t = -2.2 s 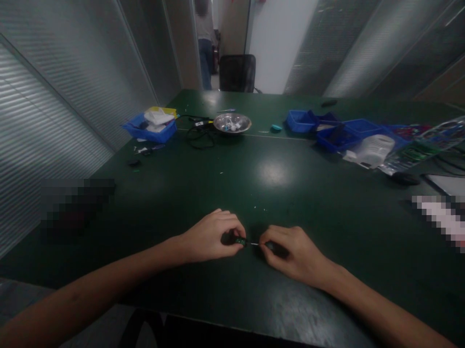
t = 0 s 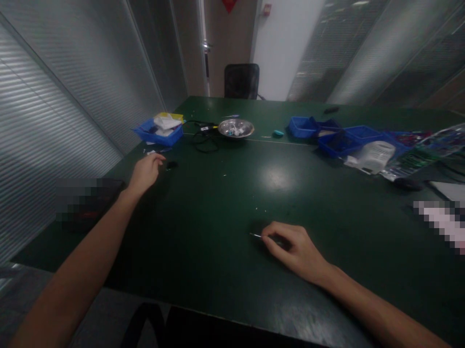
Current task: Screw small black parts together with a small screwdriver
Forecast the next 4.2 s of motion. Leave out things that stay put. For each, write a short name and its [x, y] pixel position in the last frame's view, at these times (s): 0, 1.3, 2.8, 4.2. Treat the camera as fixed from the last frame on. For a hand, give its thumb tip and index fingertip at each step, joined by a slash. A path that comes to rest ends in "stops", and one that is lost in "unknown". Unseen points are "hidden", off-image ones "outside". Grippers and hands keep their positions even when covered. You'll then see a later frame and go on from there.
left hand: [170, 168]/[175, 166] [177, 176]/[175, 172] [173, 167]/[174, 162] [181, 170]/[180, 167]

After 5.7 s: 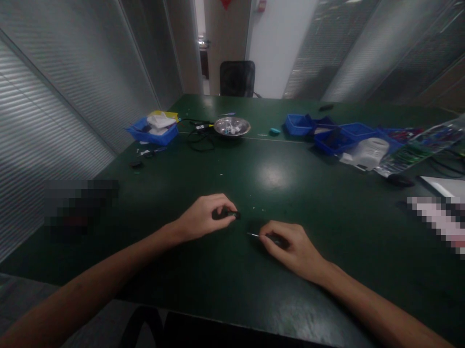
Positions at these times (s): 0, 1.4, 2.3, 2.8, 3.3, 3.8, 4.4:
small black plastic housing: [226, 213] [235, 239] [167, 166] [162, 164] stops
left hand: [244, 225]/[247, 219] [255, 255]/[257, 248] [180, 175]/[181, 170] [167, 176]/[163, 178] [165, 179]/[162, 181] [167, 169]/[168, 165] [172, 167]/[173, 164]

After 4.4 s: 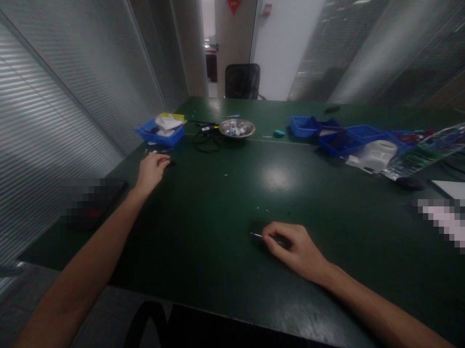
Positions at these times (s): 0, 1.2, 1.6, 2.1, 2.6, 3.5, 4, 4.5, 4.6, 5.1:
small black plastic housing: [170, 163] [170, 163] [170, 163] [230, 208] [238, 234] [238, 235] [238, 235] [208, 200] [193, 179] [170, 163]
left hand: [179, 167]/[180, 164] [181, 169]/[180, 166] [181, 169]/[181, 167] [245, 219]/[248, 215] [255, 248]/[257, 242] [255, 249]/[258, 244] [254, 250]/[259, 245] [219, 210]/[225, 209] [205, 188]/[209, 185] [177, 175]/[169, 174]

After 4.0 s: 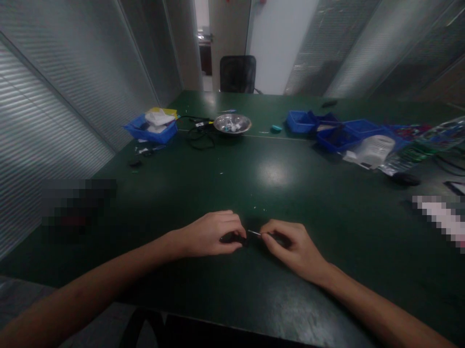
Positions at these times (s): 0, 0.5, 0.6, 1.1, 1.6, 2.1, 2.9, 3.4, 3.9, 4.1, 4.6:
small black plastic housing: [233, 239] [201, 201] [185, 179] [160, 162] stops
left hand: [251, 254]/[256, 248] [213, 212]/[220, 211] [198, 188]/[203, 184] [168, 174]/[160, 173] [167, 165]/[164, 164] [167, 164]/[166, 160] [170, 164]/[169, 161] [175, 166]/[173, 163] [173, 168]/[171, 165] stops

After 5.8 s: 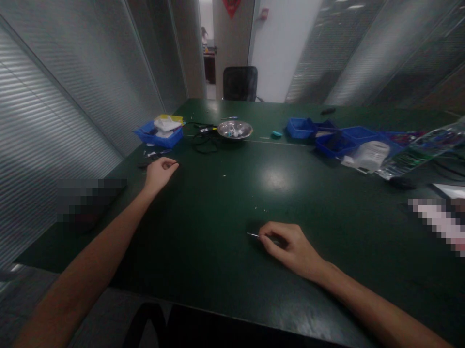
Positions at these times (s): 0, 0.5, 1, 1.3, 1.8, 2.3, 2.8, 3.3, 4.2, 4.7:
small black plastic housing: [172, 166] [232, 221] [235, 233] [236, 234] [236, 234] [235, 235] [199, 198] [169, 167] stops
left hand: [188, 171]/[186, 170] [251, 234]/[252, 229] [252, 248]/[254, 242] [253, 250]/[255, 244] [254, 250]/[255, 245] [252, 252]/[257, 246] [210, 207]/[216, 206] [177, 178]/[178, 169] [178, 168]/[178, 164] [183, 173]/[183, 170]

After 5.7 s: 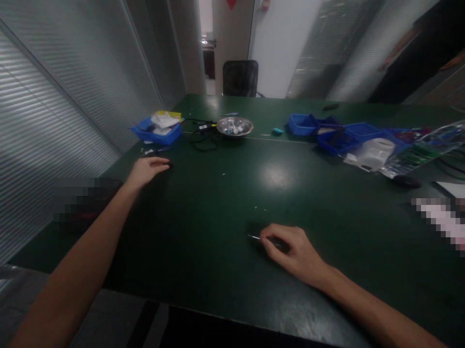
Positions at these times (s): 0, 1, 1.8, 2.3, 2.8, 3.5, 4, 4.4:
small black-handled screwdriver: [271, 241] [271, 240] [270, 245] [267, 244] [275, 231] stops
small black plastic housing: [167, 164] [233, 232] [235, 237] [235, 237] [221, 234] [155, 161] stops
left hand: [179, 173]/[179, 168] [249, 248]/[252, 240] [253, 251]/[255, 245] [253, 252]/[255, 246] [234, 250]/[243, 251] [168, 169]/[167, 165] [170, 172]/[162, 169] [164, 174]/[159, 172]
right hand: [276, 246]/[274, 251] [276, 246]/[273, 250] [275, 250]/[270, 255] [271, 247]/[269, 252] [279, 235]/[275, 241] [278, 238]/[274, 243] stops

